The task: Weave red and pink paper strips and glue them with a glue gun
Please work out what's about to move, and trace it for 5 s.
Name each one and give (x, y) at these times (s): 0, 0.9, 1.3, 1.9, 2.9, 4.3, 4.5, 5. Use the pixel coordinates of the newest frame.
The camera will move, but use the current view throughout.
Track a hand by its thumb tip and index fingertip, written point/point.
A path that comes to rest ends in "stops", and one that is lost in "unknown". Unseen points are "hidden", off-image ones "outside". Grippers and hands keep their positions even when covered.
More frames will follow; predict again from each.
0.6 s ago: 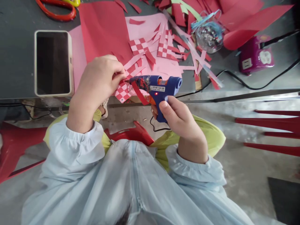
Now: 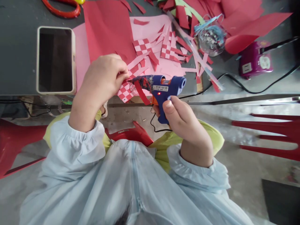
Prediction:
blue hot glue gun: (161, 88) (162, 88) (161, 87) (160, 86) (168, 85) (188, 80) stops
left hand: (128, 74)/(127, 82) (126, 74)/(127, 85) (127, 74)/(127, 85) (127, 73)/(126, 85) (121, 76)/(125, 84) (117, 81)/(126, 86) (116, 83)/(125, 90) (117, 83)/(125, 90)
right hand: (164, 101)/(167, 114) (163, 100)/(164, 113) (164, 99)/(165, 114) (163, 99)/(170, 113) (169, 100)/(179, 116) (192, 96)/(183, 113) stops

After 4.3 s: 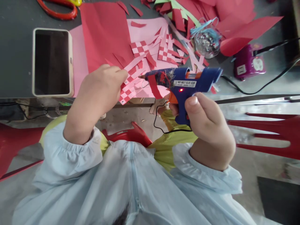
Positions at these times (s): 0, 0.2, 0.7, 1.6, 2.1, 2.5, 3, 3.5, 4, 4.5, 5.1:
blue hot glue gun: (185, 83) (185, 83) (186, 84) (218, 76) (223, 84) (229, 85) (246, 79) (213, 76) (207, 68) (211, 65) (221, 67)
large red and pink woven paper piece: (129, 82) (130, 82) (130, 82) (129, 82) (131, 80) (134, 72) (135, 69) (132, 71) (134, 73) (130, 75) (111, 69)
left hand: (114, 84)/(124, 89) (114, 86)/(123, 92) (115, 85)/(123, 92) (115, 82)/(122, 78) (111, 80)/(122, 78) (127, 89)/(127, 93) (133, 93)/(133, 94) (132, 96)/(135, 92) (121, 93)/(124, 92) (120, 96)/(119, 99) (81, 70)/(84, 76)
right hand: (188, 99)/(180, 115) (188, 98)/(182, 115) (189, 99)/(181, 116) (213, 94)/(194, 104) (204, 103)/(205, 108) (206, 101)/(208, 94) (218, 98)/(233, 83) (201, 88)/(213, 75) (194, 77)/(204, 71) (201, 74)/(214, 67) (150, 70)/(149, 63)

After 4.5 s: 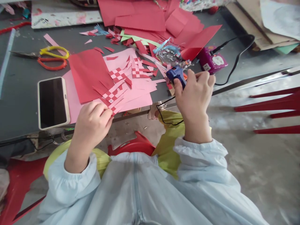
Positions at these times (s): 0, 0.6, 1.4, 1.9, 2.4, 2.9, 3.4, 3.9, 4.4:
blue hot glue gun: (178, 74) (181, 76) (181, 76) (181, 76) (181, 76) (181, 76) (177, 75) (181, 72) (225, 56)
large red and pink woven paper piece: (112, 98) (97, 98) (98, 103) (97, 99) stops
small red and pink woven paper piece: (118, 75) (118, 75) (123, 60) (138, 86) (126, 93) (127, 93) (128, 98) (133, 101) (139, 95)
left hand: (110, 115)/(110, 117) (76, 104)/(79, 106) (74, 100)/(80, 92) (125, 79)/(125, 69) (120, 94)/(120, 85) (122, 92)/(121, 85) (120, 92)/(123, 88) (136, 109)/(134, 107) (137, 100)/(136, 99)
right hand: (175, 81)/(184, 73) (131, 88)/(130, 83) (142, 68)/(141, 70) (150, 77)/(150, 78) (148, 75)/(148, 78) (193, 76)/(192, 79) (171, 86)/(181, 82) (180, 83)/(183, 76) (201, 75)/(205, 83)

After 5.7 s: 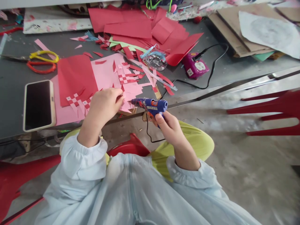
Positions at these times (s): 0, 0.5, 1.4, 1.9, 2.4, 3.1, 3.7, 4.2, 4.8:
blue hot glue gun: (153, 106) (152, 104) (149, 104) (156, 106) (156, 105) (156, 105) (176, 102) (184, 98) (182, 97)
left hand: (121, 98)/(119, 102) (120, 98)/(119, 102) (121, 98)/(120, 102) (120, 98)/(119, 101) (121, 98)/(120, 102) (121, 99)/(120, 103) (120, 103)/(121, 106) (119, 104)/(121, 107) (122, 105)/(121, 109)
right hand: (156, 114)/(158, 124) (155, 111)/(160, 121) (151, 111)/(158, 120) (159, 112)/(165, 123) (160, 112)/(164, 122) (159, 112)/(165, 123) (181, 110)/(178, 123) stops

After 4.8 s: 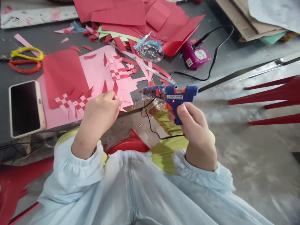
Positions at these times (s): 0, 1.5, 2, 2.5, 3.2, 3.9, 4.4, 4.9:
left hand: (115, 104)/(115, 108) (116, 108)/(118, 105) (116, 108)/(121, 101) (119, 108)/(120, 105) (118, 111)/(117, 109) (121, 100)/(120, 104) (117, 101)/(117, 106) (118, 104)/(117, 106)
right hand: (179, 105)/(175, 119) (179, 106)/(176, 119) (179, 106)/(175, 119) (176, 107)/(174, 120) (176, 110)/(174, 124) (180, 111)/(174, 124) (182, 107)/(174, 124) (180, 106)/(173, 121)

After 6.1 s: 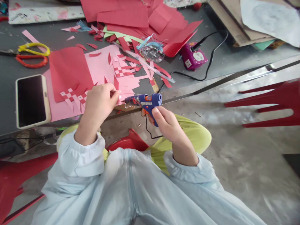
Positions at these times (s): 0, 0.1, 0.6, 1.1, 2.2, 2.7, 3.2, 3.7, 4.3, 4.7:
blue hot glue gun: (147, 103) (147, 103) (147, 102) (147, 102) (150, 103) (150, 103) (167, 99) stops
small red and pink woven paper piece: (120, 94) (120, 94) (120, 94) (120, 94) (120, 93) (121, 93) (116, 92) (113, 92) stops
left hand: (117, 92)/(116, 99) (117, 92)/(116, 99) (116, 93)/(115, 99) (116, 93)/(115, 98) (117, 93)/(115, 99) (118, 93)/(116, 98) (115, 103)/(118, 106) (115, 108)/(119, 107) (114, 109)/(120, 106) (116, 110)/(124, 104)
right hand: (152, 107)/(155, 120) (152, 107)/(155, 120) (151, 107)/(154, 120) (150, 107)/(154, 120) (153, 109)/(157, 121) (154, 109)/(157, 121) (172, 106)/(169, 119) stops

